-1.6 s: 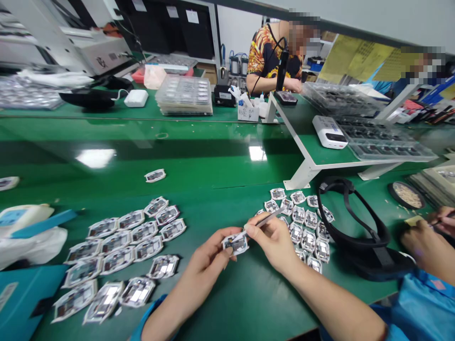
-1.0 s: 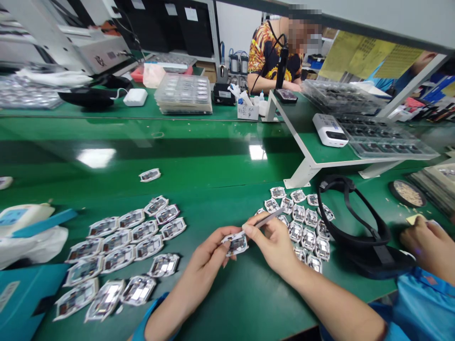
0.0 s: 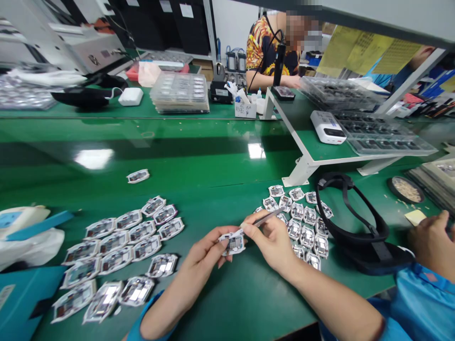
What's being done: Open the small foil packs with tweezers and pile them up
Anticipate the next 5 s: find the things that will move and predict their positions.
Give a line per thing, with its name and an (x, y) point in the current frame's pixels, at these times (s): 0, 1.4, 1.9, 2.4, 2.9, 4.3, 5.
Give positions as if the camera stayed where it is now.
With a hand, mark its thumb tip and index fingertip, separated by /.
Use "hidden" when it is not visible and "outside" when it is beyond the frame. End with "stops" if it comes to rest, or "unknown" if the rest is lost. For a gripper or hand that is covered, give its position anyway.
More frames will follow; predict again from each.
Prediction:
metal tweezers: (263, 220) (265, 242) (263, 234) (261, 229) (261, 230) (265, 235) (268, 246)
small silver foil pack: (232, 242) (230, 244) (231, 245) (230, 246) (230, 246) (217, 224) (203, 167)
left hand: (234, 236)/(240, 232) (229, 231)/(232, 236) (229, 232)/(234, 237) (234, 232)/(234, 242) (234, 232)/(234, 240) (241, 231)/(233, 219) (273, 169)/(264, 158)
right hand: (243, 224)/(245, 225) (238, 243)/(237, 247) (240, 237)/(238, 241) (238, 236)/(239, 235) (239, 236)/(237, 237) (245, 236)/(237, 233) (237, 246)/(246, 241)

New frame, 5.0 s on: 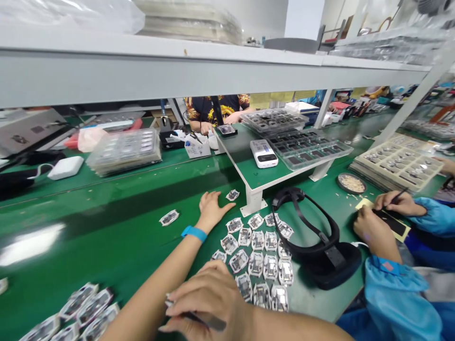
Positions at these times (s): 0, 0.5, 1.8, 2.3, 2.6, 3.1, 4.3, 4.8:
metal tweezers: (199, 315) (199, 307) (201, 281) (201, 275) (200, 282) (201, 274) (202, 273) (200, 277)
small silver foil pack: (232, 195) (218, 214) (153, 326) (148, 327) stops
left hand: (232, 203)/(222, 194) (227, 215)/(220, 208) (170, 305)/(186, 291) (164, 306)/(181, 293) (165, 310)/(181, 295) (173, 311)/(179, 295) (175, 316)/(180, 296) (173, 316)/(180, 296)
right hand: (153, 336)/(164, 323) (168, 317)/(152, 305) (177, 297)/(177, 299) (178, 290)/(184, 289) (178, 295)/(181, 294) (178, 287)/(187, 286) (178, 288)/(187, 286) (178, 292)/(186, 289)

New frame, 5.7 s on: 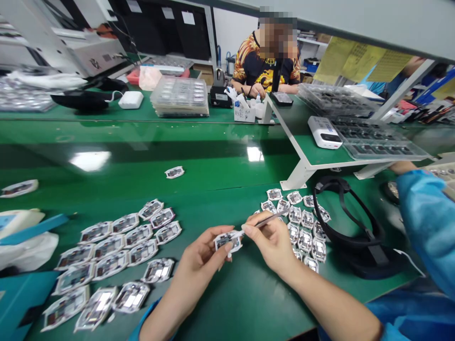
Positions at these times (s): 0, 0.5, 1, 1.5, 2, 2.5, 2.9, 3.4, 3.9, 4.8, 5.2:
metal tweezers: (263, 222) (260, 228) (260, 224) (260, 222) (259, 222) (260, 223) (263, 220) (261, 228) (261, 238) (258, 234) (257, 230)
small silver foil pack: (228, 242) (229, 240) (231, 246) (232, 243) (231, 244) (232, 246) (228, 245) (225, 250) (221, 252) stops
left hand: (234, 240)/(233, 230) (229, 231)/(231, 228) (229, 235)/(234, 231) (230, 240)/(237, 233) (232, 244)/(238, 234) (234, 240)/(239, 233) (226, 232)/(233, 232) (228, 234)/(231, 237) (228, 234)/(232, 240) (233, 236)/(234, 245) (234, 236)/(235, 243)
right hand: (245, 226)/(246, 229) (243, 229)/(243, 230) (239, 231)/(241, 232) (242, 226)/(243, 228) (242, 227)/(244, 229) (240, 230)/(242, 232) (243, 226)/(244, 224) (239, 236)/(239, 235) (238, 241)/(238, 245) (240, 238)/(239, 240) (241, 234)/(240, 236)

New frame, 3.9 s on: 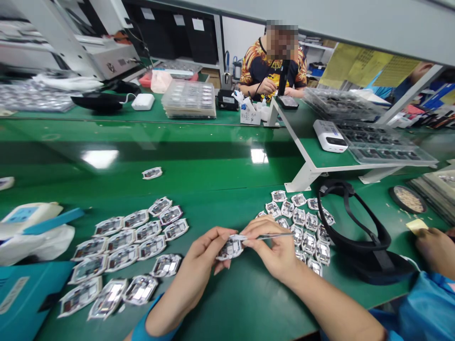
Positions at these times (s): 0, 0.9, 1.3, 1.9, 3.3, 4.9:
small silver foil pack: (231, 247) (234, 249) (233, 249) (233, 248) (231, 245) (212, 177)
right hand: (245, 239)/(245, 242) (246, 236)/(245, 237) (248, 232)/(247, 234) (248, 233)/(247, 233) (245, 237)/(244, 235) (242, 240)/(243, 240)

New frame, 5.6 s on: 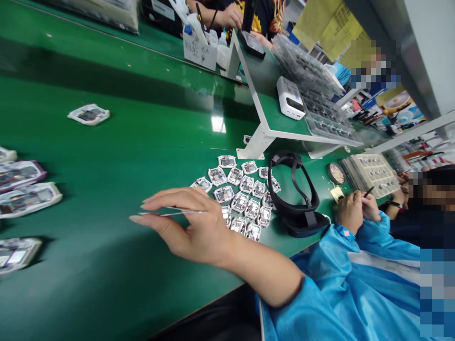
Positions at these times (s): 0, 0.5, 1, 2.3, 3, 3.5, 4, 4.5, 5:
metal tweezers: (171, 212) (173, 215) (172, 252) (196, 187) (174, 198) (176, 209) (185, 191) stops
small silver foil pack: (247, 139) (247, 139) (247, 139) (131, 210) (131, 225) (135, 220) (140, 219) (136, 218) (140, 219)
left hand: (372, 208)/(373, 204) (368, 204)/(366, 196) (260, 127)/(262, 129) (134, 198)/(153, 196) (127, 210)/(150, 208) (138, 212)/(159, 203) (135, 211)/(157, 204) (133, 209)/(154, 204) (141, 207)/(158, 205)
right hand: (137, 211)/(138, 215) (181, 220)/(141, 211) (150, 219)/(128, 238) (171, 187)/(175, 187) (144, 206)/(151, 206) (136, 218)/(131, 220) (156, 196)/(162, 199) (151, 199)/(159, 197) (153, 201)/(157, 199)

